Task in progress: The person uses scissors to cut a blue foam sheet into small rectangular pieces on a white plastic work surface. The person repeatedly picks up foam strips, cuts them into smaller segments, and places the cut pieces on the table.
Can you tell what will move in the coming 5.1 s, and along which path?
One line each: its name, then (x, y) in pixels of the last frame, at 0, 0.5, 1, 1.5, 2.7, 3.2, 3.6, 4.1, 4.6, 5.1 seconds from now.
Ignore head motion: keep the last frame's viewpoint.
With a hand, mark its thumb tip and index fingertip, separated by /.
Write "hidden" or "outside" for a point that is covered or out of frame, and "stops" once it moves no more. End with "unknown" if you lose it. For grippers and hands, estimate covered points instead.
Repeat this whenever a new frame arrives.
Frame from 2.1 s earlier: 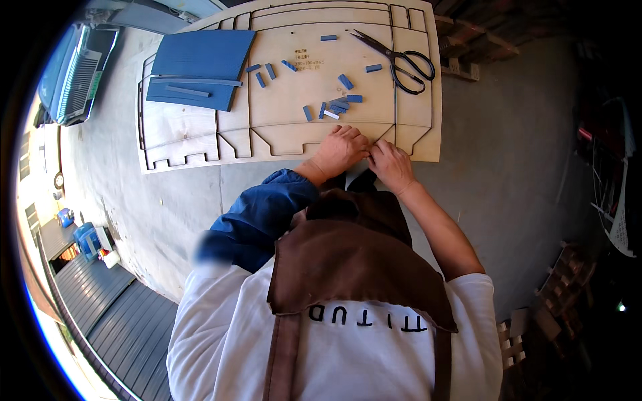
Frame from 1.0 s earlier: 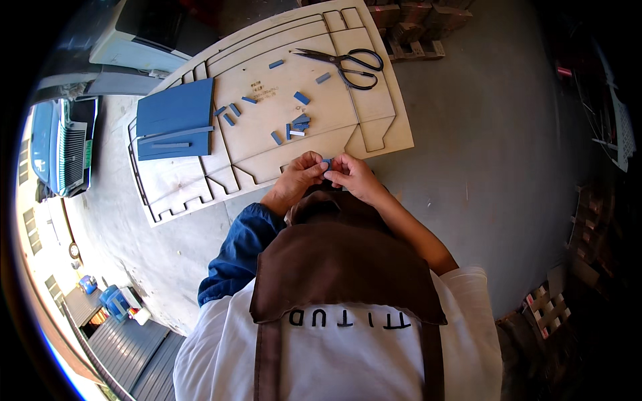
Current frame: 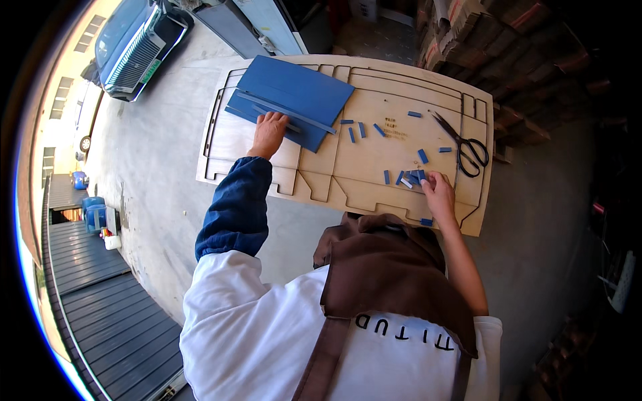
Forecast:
black scissors: (461, 143) (461, 143) (451, 138) (485, 204) (465, 212) (482, 231) (452, 220) (440, 210) (428, 192) (434, 190)
blue foam strip: (277, 119) (412, 170) (427, 210) (430, 221) (431, 217) (443, 202) (441, 197) (421, 189) (393, 180) (393, 180)
short blue foam piece: hidden hidden hidden hidden hidden hidden hidden hidden (417, 159) (417, 128)
left hand: (280, 126)/(286, 120) (399, 171)/(403, 172) (436, 212)/(437, 207) (437, 226)/(441, 223) (437, 224)/(440, 219) (446, 205)/(444, 197) (446, 193)/(443, 187) (427, 184)/(425, 178) (415, 158)/(418, 153) (418, 128)/(419, 124)
right hand: (426, 180)/(430, 175) (419, 168)/(417, 161) (465, 148)/(465, 142) (474, 213)/(485, 215) (452, 223)/(470, 222) (470, 238)/(477, 239) (448, 227)/(447, 233) (436, 217)/(439, 228) (422, 199)/(436, 209) (425, 200)/(442, 206)

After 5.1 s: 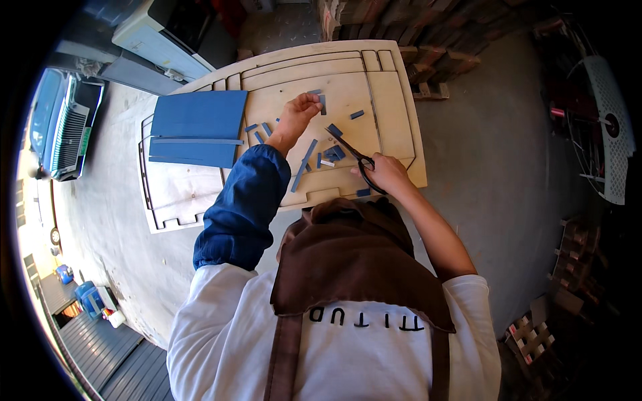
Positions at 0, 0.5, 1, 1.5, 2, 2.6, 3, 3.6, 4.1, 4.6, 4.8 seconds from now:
black scissors: (359, 158) (401, 146) (417, 173) (425, 175) (445, 211) (426, 183) (421, 176) (435, 185) (425, 192) (416, 208) (407, 214)
blue foam strip: (304, 165) (304, 165) (304, 165) (304, 165) (304, 165) (304, 165) (304, 165) (336, 169) (376, 201) (376, 195) (374, 195)
short blue foam piece: (322, 104) (385, 159) (411, 179) (413, 184) (395, 181) stops
left hand: (320, 105)/(321, 100) (375, 155)/(378, 153) (399, 172)/(400, 172) (404, 180)/(405, 178) (386, 183)/(388, 179) (389, 181)/(390, 178) (384, 182)/(385, 177) (340, 167)/(335, 163) (384, 200)/(383, 193) (385, 194)/(386, 190) (385, 193)/(385, 189)
right hand: (353, 171)/(376, 170) (388, 166)/(400, 158) (414, 187)/(423, 178) (425, 188)/(433, 183) (440, 221)/(447, 221) (418, 193)/(425, 194) (411, 186)/(419, 188) (424, 192)/(430, 195) (414, 203)/(421, 203) (409, 221)/(417, 219) (409, 232)/(417, 229)

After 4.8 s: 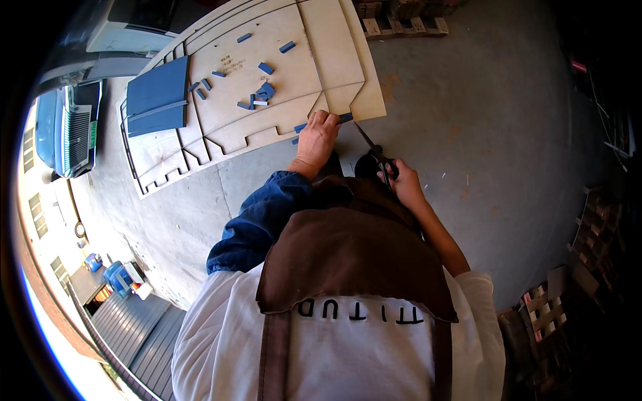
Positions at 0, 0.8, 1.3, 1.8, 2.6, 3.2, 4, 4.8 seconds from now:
black scissors: (376, 152) (372, 151) (372, 150) (333, 126) (279, 104) (353, 58) (381, 44) (399, 41)
blue foam strip: (321, 130) (320, 127) (319, 124) (292, 107) (236, 103) stops
short blue foam piece: hidden hidden hidden hidden (271, 69) (244, 58) (261, 90) (354, 157)
left hand: (338, 127)/(336, 123) (331, 129)/(329, 121) (330, 127)/(329, 120) (300, 102)/(301, 103) (265, 79)/(268, 71) (245, 59)/(243, 56) (261, 92)/(262, 89) (349, 163)/(354, 160)
right hand: (379, 173)/(391, 170) (374, 171)/(389, 170) (376, 171)/(391, 171) (323, 141)/(345, 139) (269, 116)/(303, 120) (343, 75)/(373, 67) (370, 55)/(385, 58) (391, 54)/(398, 52)

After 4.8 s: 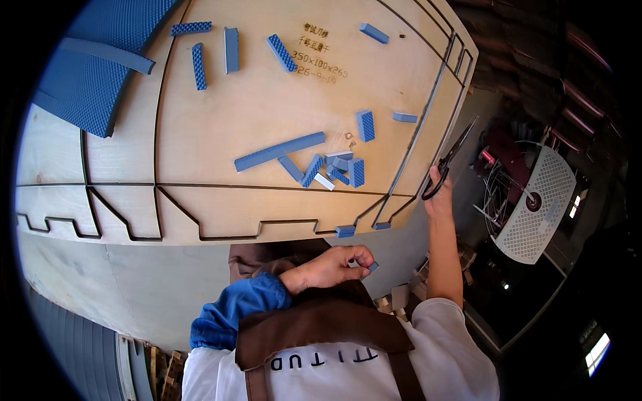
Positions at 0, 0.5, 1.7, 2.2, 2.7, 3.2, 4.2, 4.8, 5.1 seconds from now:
black scissors: (447, 160) (451, 178) (393, 256) (411, 227) (396, 231) (395, 232) (399, 190) (408, 198) (406, 198)
blue foam strip: (280, 150) (280, 150) (280, 150) (280, 150) (280, 150) (280, 150) (280, 150) (269, 129) (347, 147)
short blue foam piece: (372, 267) (370, 250) (385, 272) (380, 237) (378, 226) (376, 222) (377, 221) (378, 226) (378, 226)
left hand: (368, 273)/(368, 268) (366, 257)/(368, 250) (374, 260)/(373, 259) (364, 236)/(367, 231) (362, 221)/(366, 219) (361, 218)/(365, 213) (365, 216)/(373, 209) (254, 121)/(256, 108) (317, 137)/(322, 124)
right hand: (431, 165)/(436, 164) (436, 175)/(440, 178) (383, 271)/(392, 264) (400, 241)/(410, 238) (388, 243)/(396, 241) (387, 245)/(395, 241) (388, 206)/(395, 205) (393, 209)/(398, 212) (392, 209)/(396, 212)

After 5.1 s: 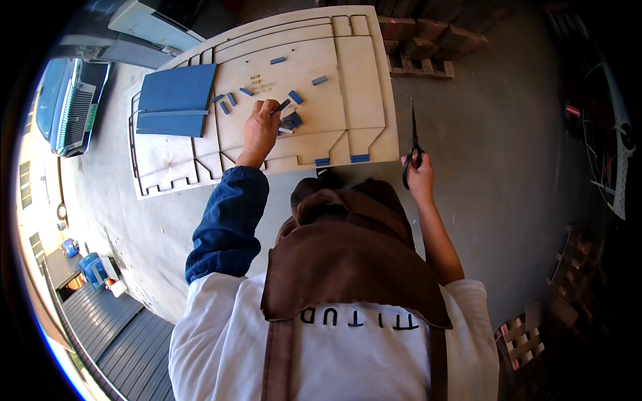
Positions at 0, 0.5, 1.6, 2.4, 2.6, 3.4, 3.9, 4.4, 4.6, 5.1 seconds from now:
black scissors: (414, 144) (403, 141) (408, 162) (345, 139) (338, 136) (366, 117) (361, 99) (388, 136) stops
blue foam strip: (277, 109) (356, 138) (363, 134) (315, 132) (308, 133) (285, 137) (270, 140) stops
short blue foam piece: hidden hidden hidden (326, 113) (323, 111) (314, 99) (342, 115) (353, 102) (358, 104) (362, 110)
left hand: (279, 115)/(278, 109) (359, 141)/(359, 135) (365, 132)/(363, 129) (308, 111)/(303, 105) (318, 110)/(315, 105) (310, 97)/(318, 94) (335, 112)/(335, 109) (344, 98)/(341, 98) (351, 100)/(349, 99) (358, 105)/(356, 106)
right hand: (404, 157)/(413, 161) (394, 155)/(405, 156) (401, 171)/(410, 174) (340, 150)/(362, 155) (328, 145)/(353, 146) (355, 126)/(377, 133) (344, 116)/(355, 111) (381, 149)/(396, 153) (383, 145)/(395, 161) (386, 147)/(398, 165)

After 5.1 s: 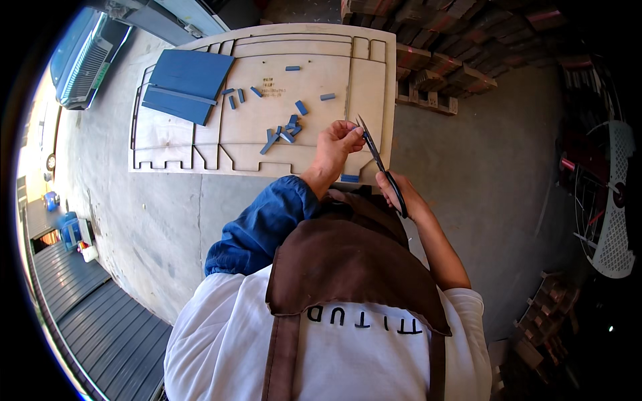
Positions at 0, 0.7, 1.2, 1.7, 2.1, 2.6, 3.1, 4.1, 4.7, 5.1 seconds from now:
black scissors: (380, 164) (422, 159) (415, 158) (409, 154) (405, 170) (390, 167) (388, 166) (394, 169) (397, 170) (404, 163)
blue foam strip: (270, 143) (270, 143) (270, 143) (270, 143) (270, 143) (270, 143) (270, 143) (270, 143) (267, 140) (343, 160)
short blue foam piece: (362, 133) (396, 158) (394, 162) (387, 165) (376, 154) stops
left hand: (360, 128)/(358, 129) (388, 152)/(389, 155) (385, 160)/(387, 161) (380, 162)/(380, 163) (368, 159)/(367, 154) (367, 157)/(366, 153) (369, 156)/(368, 154) (344, 153)/(344, 147) (273, 145)/(269, 141) (340, 163)/(339, 159)
right hand: (378, 173)/(385, 190) (401, 170)/(412, 167) (398, 170)/(407, 166) (403, 168)/(412, 165) (395, 181)/(404, 183) (379, 179)/(387, 179) (379, 180)/(387, 179) (383, 179)/(391, 179) (385, 178)/(395, 180) (393, 175)/(402, 177)

